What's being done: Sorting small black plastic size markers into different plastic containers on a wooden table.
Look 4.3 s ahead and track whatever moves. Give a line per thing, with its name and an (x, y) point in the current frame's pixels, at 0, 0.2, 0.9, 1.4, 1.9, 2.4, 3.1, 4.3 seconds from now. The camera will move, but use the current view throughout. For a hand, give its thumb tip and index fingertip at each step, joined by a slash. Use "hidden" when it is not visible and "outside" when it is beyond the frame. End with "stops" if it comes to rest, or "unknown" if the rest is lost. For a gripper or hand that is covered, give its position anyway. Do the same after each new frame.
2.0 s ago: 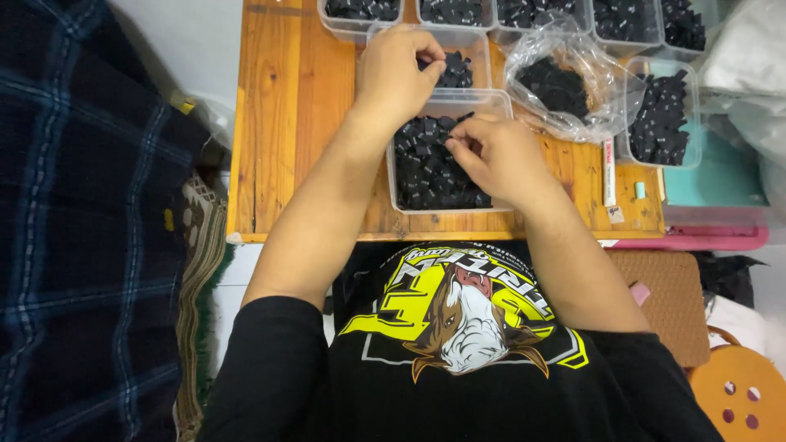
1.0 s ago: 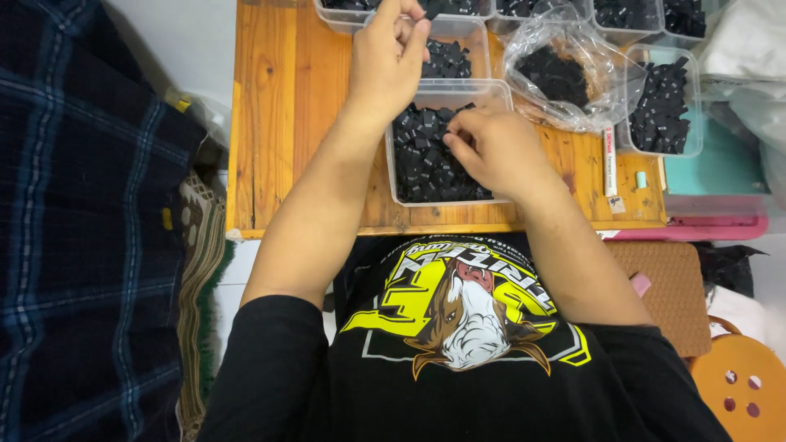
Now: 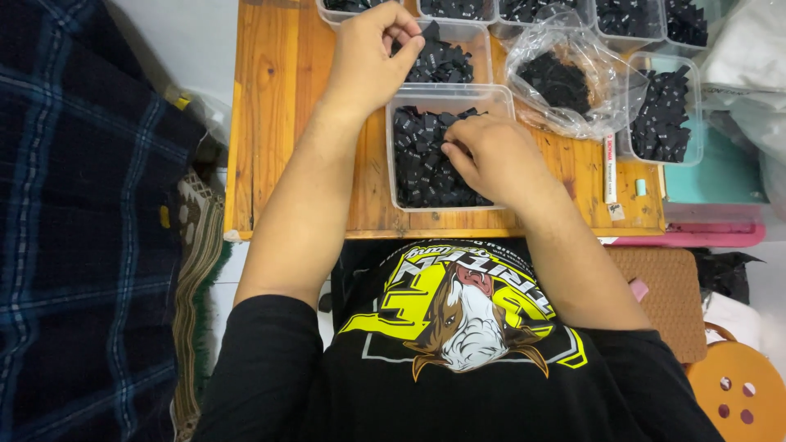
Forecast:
small black size marker: (431, 31) (434, 33) (438, 49) hidden hidden hidden hidden hidden
left hand: (418, 40)/(420, 40) (422, 44)/(423, 45) (434, 57)/(433, 57) (430, 56)/(430, 55) (424, 58)/(424, 55) (441, 60)/(442, 64) (461, 106)/(453, 106) (461, 121)/(464, 109)
right hand: (448, 148)/(453, 145) (451, 142)/(455, 142) (447, 153)/(451, 152) (446, 154)/(461, 156) (442, 152)/(449, 153) (459, 132)/(457, 135) (469, 114)/(462, 112) (471, 116)/(469, 110)

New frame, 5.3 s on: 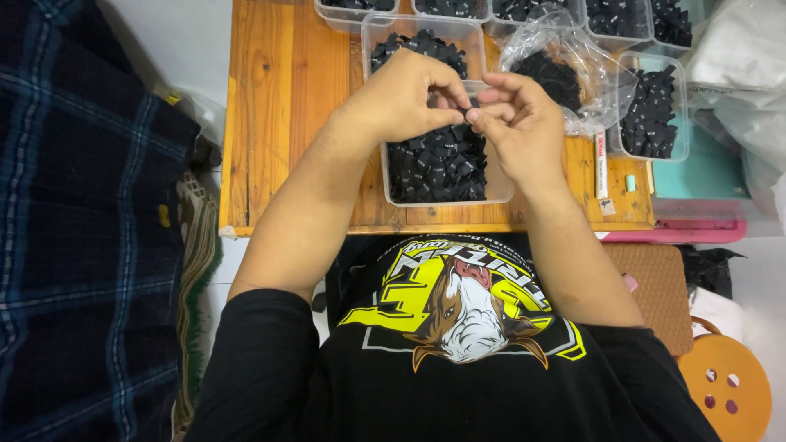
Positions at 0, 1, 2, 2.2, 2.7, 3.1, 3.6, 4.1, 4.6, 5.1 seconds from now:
small black size marker: hidden hidden hidden hidden (457, 109) (457, 99) (454, 101) (448, 95) (450, 95) hidden
left hand: (463, 118)/(466, 114) (440, 64)/(450, 58) (449, 78)/(448, 85) (436, 48)/(430, 59) (442, 77)/(447, 80) (448, 105)/(454, 99) (444, 90)/(444, 95) (442, 89)/(445, 90) (446, 86)/(444, 90) (420, 45)/(425, 53)
right hand: (469, 115)/(486, 80) (454, 134)/(447, 122) (463, 109)/(472, 76) (441, 136)/(448, 115) (447, 115)/(450, 109) (454, 106)/(453, 109) (454, 111)/(457, 105) (447, 118)/(454, 107) (452, 112)/(457, 111) (453, 120)/(456, 120)

